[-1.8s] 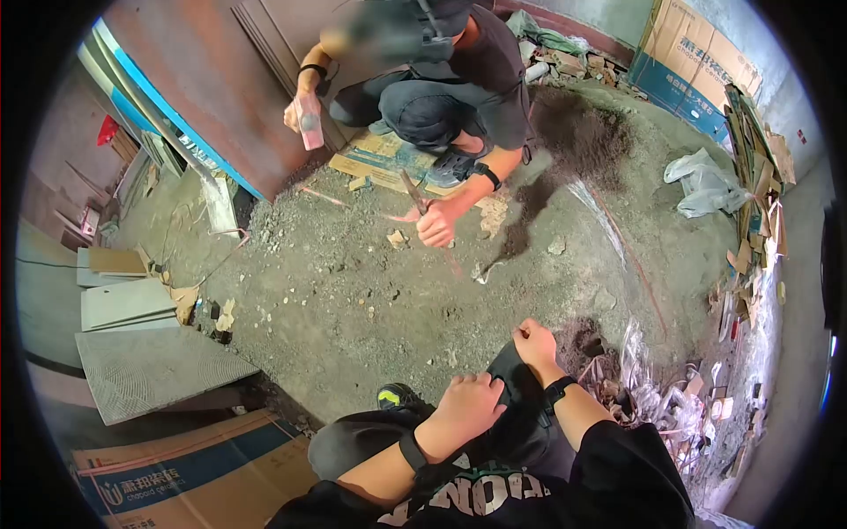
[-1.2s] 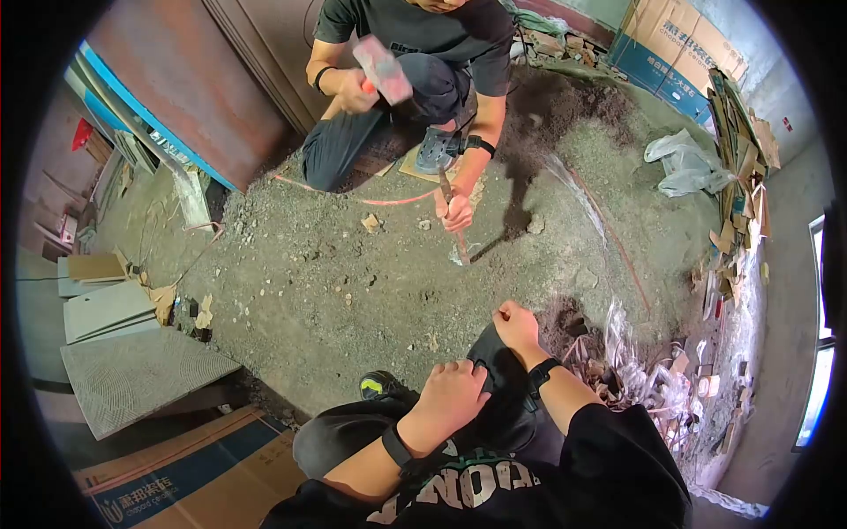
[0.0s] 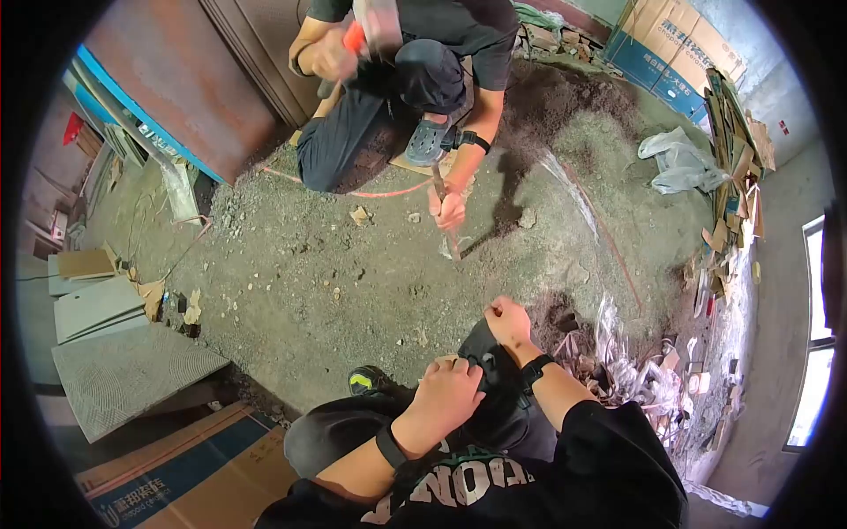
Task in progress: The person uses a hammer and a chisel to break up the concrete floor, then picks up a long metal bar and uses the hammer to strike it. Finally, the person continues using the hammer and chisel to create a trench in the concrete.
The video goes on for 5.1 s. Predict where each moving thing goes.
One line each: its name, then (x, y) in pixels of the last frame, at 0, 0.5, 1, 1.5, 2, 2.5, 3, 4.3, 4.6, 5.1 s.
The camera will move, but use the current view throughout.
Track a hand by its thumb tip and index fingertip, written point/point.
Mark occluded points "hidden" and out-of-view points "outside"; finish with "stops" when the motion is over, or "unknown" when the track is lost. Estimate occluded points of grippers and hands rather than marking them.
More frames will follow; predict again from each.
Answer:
left hand: (479, 394)/(468, 378) (467, 386)/(455, 366) (152, 500)/(150, 494) (83, 446)/(99, 455) (87, 436)/(91, 398) (85, 437)/(83, 406) (104, 460)/(111, 441) (115, 467)/(124, 449) (119, 468)/(127, 449) unknown
right hand: (488, 308)/(495, 309) (492, 326)/(498, 326) (727, 447)/(721, 441) outside outside outside outside outside outside outside

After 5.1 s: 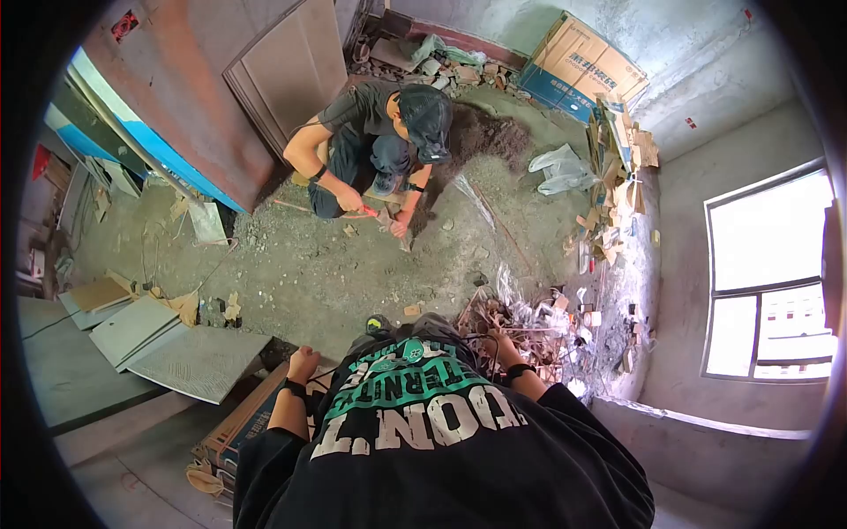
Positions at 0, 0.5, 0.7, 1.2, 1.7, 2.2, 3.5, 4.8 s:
right hand: (482, 341)/(485, 339) (481, 339)/(485, 340) (482, 340)/(484, 341) (480, 344)/(483, 341) (479, 343)/(480, 343) (483, 342)/(482, 340) (513, 332)/(514, 333) (542, 353)/(541, 358)

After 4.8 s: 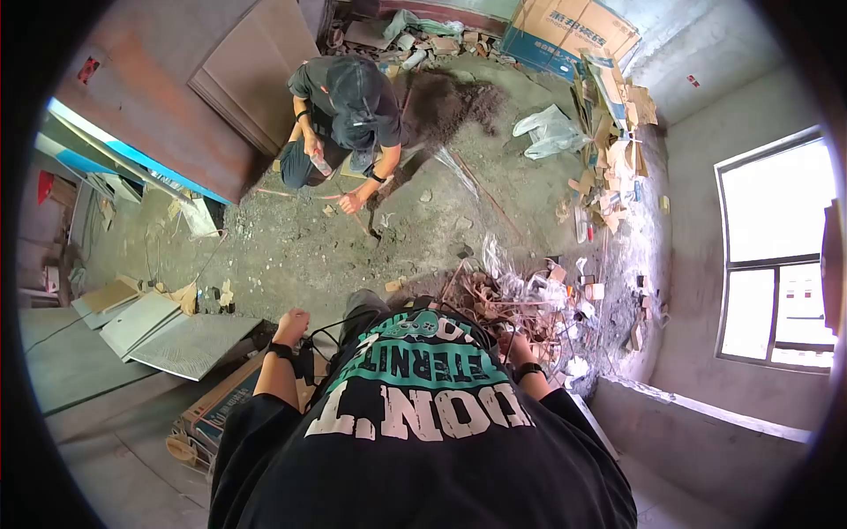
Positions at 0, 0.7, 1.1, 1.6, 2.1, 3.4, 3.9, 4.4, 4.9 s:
left hand: (306, 315)/(306, 316) (306, 322)/(304, 325) (308, 321)/(305, 321) (311, 332)/(307, 333) (310, 343)/(307, 344) (315, 328)/(308, 324) (310, 345)/(306, 346) stops
right hand: (503, 329)/(502, 335) (501, 327)/(498, 331) (498, 329)/(498, 333) (500, 330)/(496, 335) (494, 331)/(495, 333) (493, 333)/(492, 337) (486, 327)/(488, 329) stops

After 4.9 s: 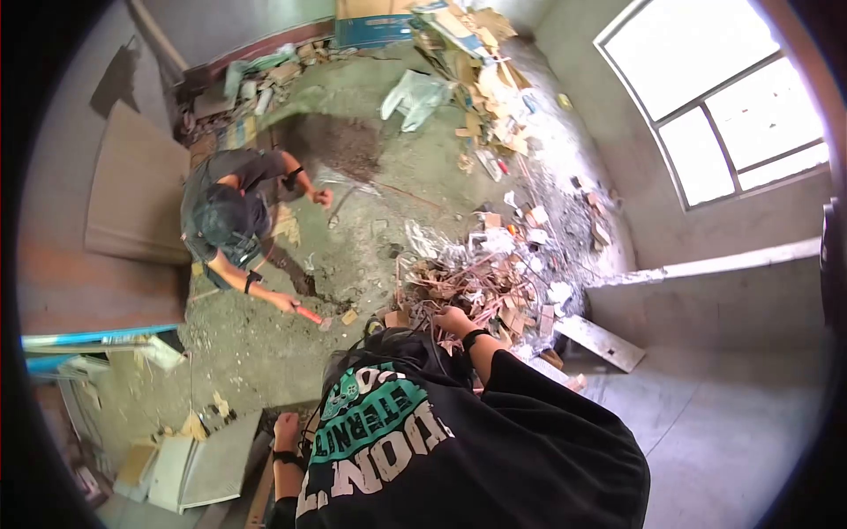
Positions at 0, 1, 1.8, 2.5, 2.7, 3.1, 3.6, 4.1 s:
left hand: (296, 414)/(295, 417) (308, 404)/(302, 403) (297, 414)/(294, 414) (304, 407)/(299, 406) (301, 408)/(297, 407) (304, 405)/(298, 404) (302, 398)/(295, 396) (296, 382)/(289, 378)
right hand: (435, 317)/(439, 316) (428, 332)/(433, 334) (413, 340)/(419, 340) (418, 317)/(422, 318) (423, 316)/(427, 316) (421, 316)/(424, 317) (421, 322)/(424, 323) (423, 322)/(426, 324)

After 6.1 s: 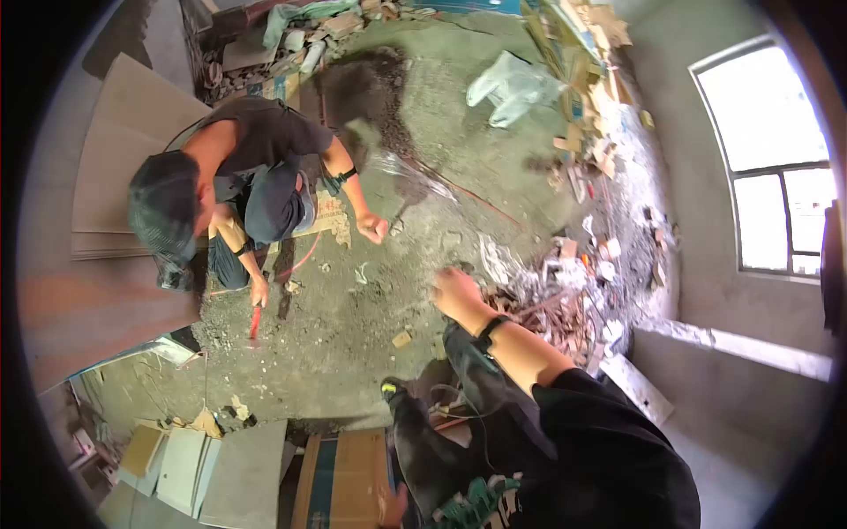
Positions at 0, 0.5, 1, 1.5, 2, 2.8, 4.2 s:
long metal chisel: (401, 212) (401, 212) (401, 212) (401, 212) (401, 212) (413, 273) (561, 239)
left hand: (402, 486)/(396, 487) (467, 477)/(462, 477) (455, 477)/(452, 471) (428, 470)/(423, 469) (342, 310)/(335, 311) (417, 319)/(413, 319) (518, 294)/(512, 293)
right hand: (437, 290)/(438, 281) (343, 273)/(335, 266) (343, 300)/(340, 296) (373, 307)/(375, 307) (409, 329)/(413, 328) (402, 295)/(400, 304) (563, 241)/(559, 249)

